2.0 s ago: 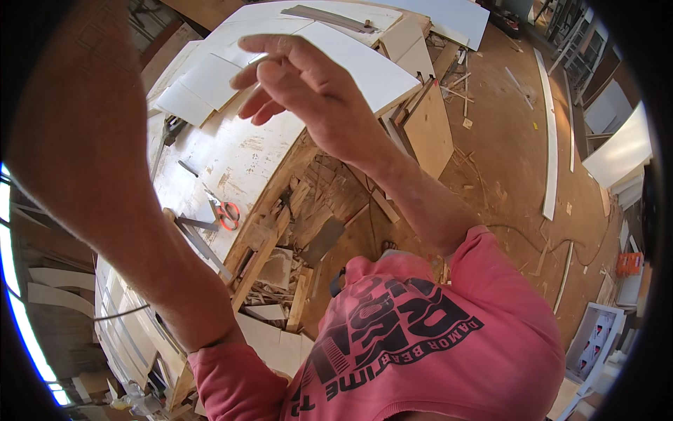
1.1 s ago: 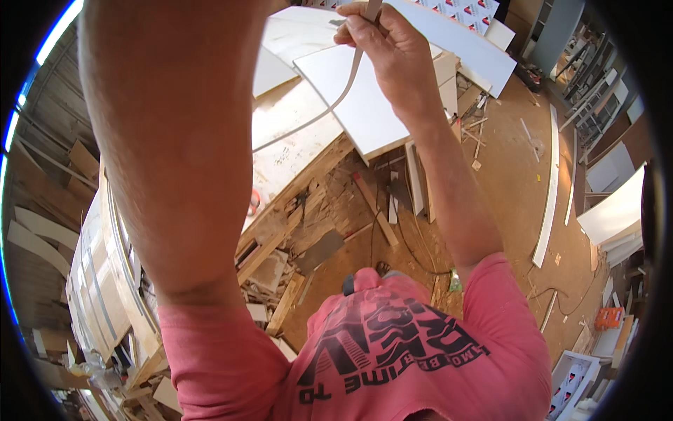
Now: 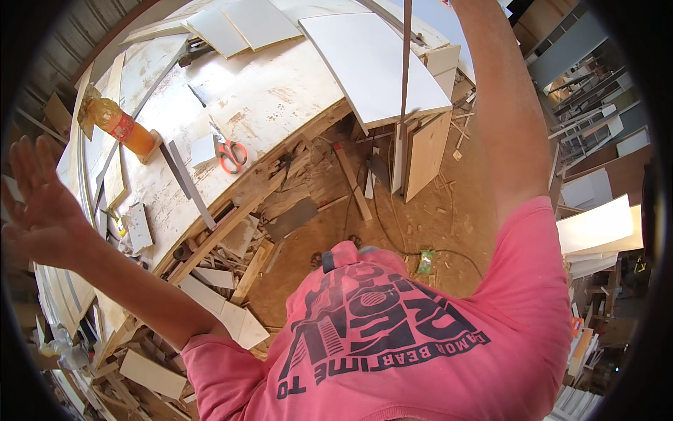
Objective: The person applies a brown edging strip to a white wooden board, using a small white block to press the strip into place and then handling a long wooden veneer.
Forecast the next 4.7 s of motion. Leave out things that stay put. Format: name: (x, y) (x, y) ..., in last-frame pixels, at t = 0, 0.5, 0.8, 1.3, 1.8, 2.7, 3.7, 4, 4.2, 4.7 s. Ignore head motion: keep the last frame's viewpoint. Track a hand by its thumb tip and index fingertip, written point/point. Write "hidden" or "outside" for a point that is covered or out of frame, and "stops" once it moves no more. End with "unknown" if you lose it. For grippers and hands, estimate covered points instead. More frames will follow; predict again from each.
long brown edging strip: (406, 58) (447, 92) (531, 103) (502, 152) (491, 177) (404, 112) (451, 138) (443, 136) (435, 130) (433, 130)
short dark edging offcut: hidden (405, 128) (399, 123) (387, 115) (176, 184) (197, 173) (197, 173) hidden hidden hidden

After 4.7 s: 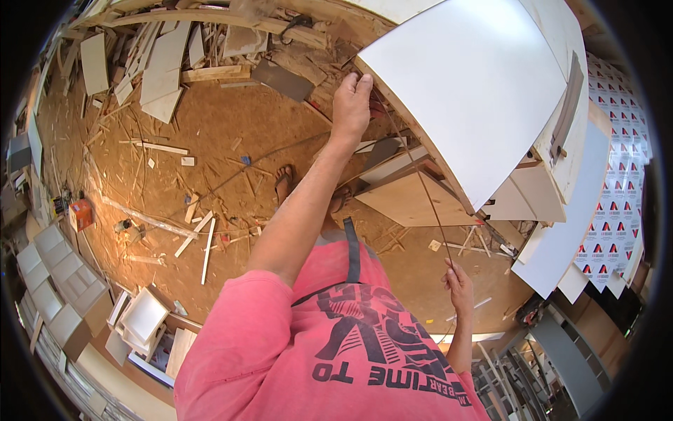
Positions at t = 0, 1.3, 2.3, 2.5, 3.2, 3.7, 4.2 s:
long brown edging strip: (426, 189) (428, 189) (437, 189) (439, 188) (437, 197) (445, 197) (459, 214)
left hand: (367, 74)/(375, 86) (365, 74)/(375, 81) (361, 70)/(372, 74) (351, 68)/(369, 69) (370, 81)/(379, 87) stops
right hand: (449, 271)/(447, 261) (452, 271)/(449, 261) (455, 270)/(452, 260) (455, 269)/(452, 259) (456, 270)/(453, 260) (464, 265)/(461, 255) (468, 259)/(465, 250)

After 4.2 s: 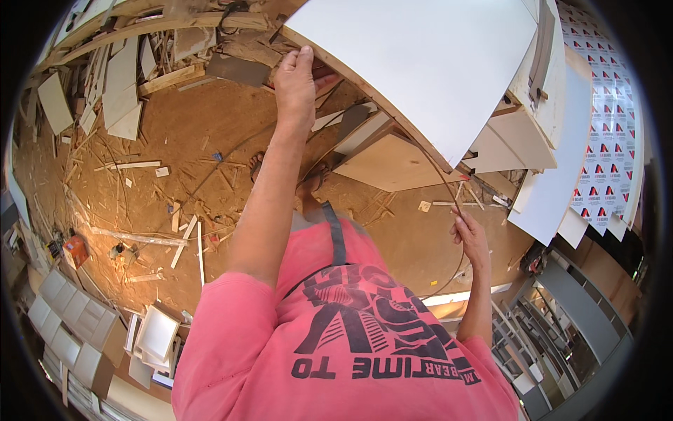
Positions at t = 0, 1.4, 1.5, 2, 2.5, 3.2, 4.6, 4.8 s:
long brown edging strip: (436, 174) (437, 175) (437, 175) (440, 182) (440, 184) (457, 235) (438, 230) (433, 147)
left hand: (310, 48)/(324, 52) (416, 144)/(414, 150) (416, 144)/(413, 150) (428, 185)/(442, 165) (433, 163)/(459, 159) (440, 170)/(454, 159) (426, 245)/(433, 209) (419, 208)/(426, 191)
right hand: (458, 220)/(453, 210) (462, 208)/(458, 198) (462, 207)/(458, 196) (455, 207)/(453, 200) (455, 209)/(451, 205) (439, 179)/(440, 178) (496, 203)/(498, 177) (549, 134)/(550, 60)

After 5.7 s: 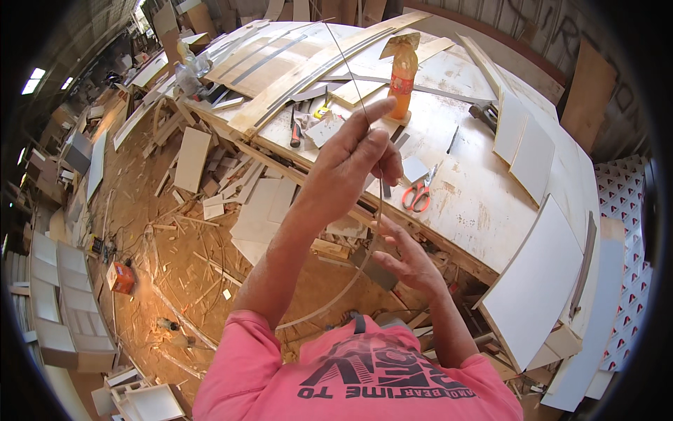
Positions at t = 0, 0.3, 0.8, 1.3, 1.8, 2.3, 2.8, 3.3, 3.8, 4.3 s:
long brown edging strip: (380, 195) (357, 152) (389, 130) (289, 82) (307, 83) (320, 66) hidden hidden hidden hidden
small white block: (413, 169) (413, 169) (413, 169) (413, 169) (413, 169) (414, 170) (460, 229) (503, 380) (506, 372) (482, 338)
left hand: (380, 132)/(392, 110) (344, 58)/(354, 50) (340, 154)/(355, 145) (268, 130)/(265, 116) (263, 121)/(258, 108) (259, 111)/(252, 102) (390, 139)/(397, 126) (530, 288)/(539, 279) unknown
right hand: (381, 250)/(384, 217) (362, 234)/(344, 222) (385, 144)/(367, 139) (331, 91)/(337, 85) (399, 180)/(404, 179) (403, 171)/(425, 171) (462, 236)/(467, 228) (503, 385)/(501, 383) (506, 372)/(503, 374) (480, 339)/(481, 338)

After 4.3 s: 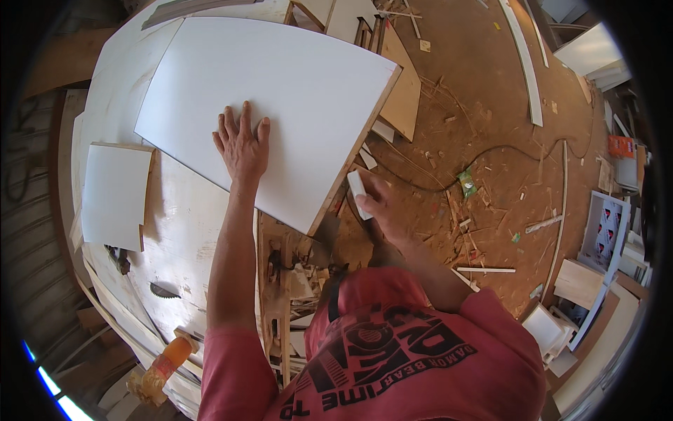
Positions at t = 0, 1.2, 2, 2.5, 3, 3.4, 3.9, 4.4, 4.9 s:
small white block: (360, 195) (365, 190) (401, 107) (338, 242) (335, 243) (386, 151) (402, 91) (366, 222) (274, 286)
left hand: (266, 121)/(245, 103) (270, 121)/(247, 103) (275, 122)/(249, 103) (274, 116)/(249, 99) (273, 118)/(248, 100) (270, 123)/(246, 104) (272, 126)/(246, 107) (272, 122)/(247, 107) (258, 284)/(258, 261)
right hand: (361, 196)/(359, 174) (365, 190)/(361, 174) (404, 105)/(403, 98) (336, 246)/(336, 222) (336, 245)/(329, 227) (388, 147)/(383, 137) (411, 87)/(409, 85) (363, 226)/(357, 204) (300, 267)/(295, 236)

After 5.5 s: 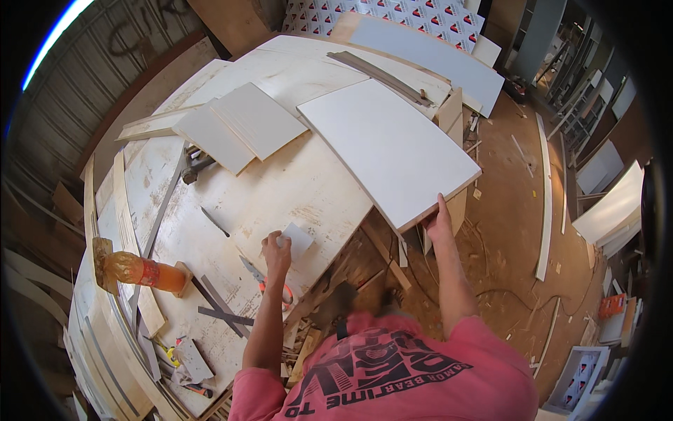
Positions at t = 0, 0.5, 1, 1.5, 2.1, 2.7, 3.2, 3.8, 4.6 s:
large white board: (387, 149) (415, 139) (530, 133) (555, 170) (509, 184) (470, 178) (453, 172) (440, 188) (440, 188)
small white rectangular panel: (260, 120) (260, 120) (260, 120) (260, 120) (260, 120) (260, 120) (260, 120) (256, 118) (350, 176)
left hand: (287, 237)/(277, 231) (362, 158)/(370, 161) (484, 155)/(478, 155) (399, 175)/(390, 162) (365, 191)/(356, 177) (376, 193)/(361, 180) (374, 182)/(358, 172) (259, 140)/(264, 145) (346, 238)/(348, 232)
right hand: (439, 193)/(431, 194) (451, 157)/(443, 156) (558, 182)/(548, 178) (562, 210)/(561, 213) (504, 214)/(507, 219) (462, 205)/(469, 203) (457, 208)/(459, 207) (462, 330)/(462, 328) (413, 195)/(404, 194)

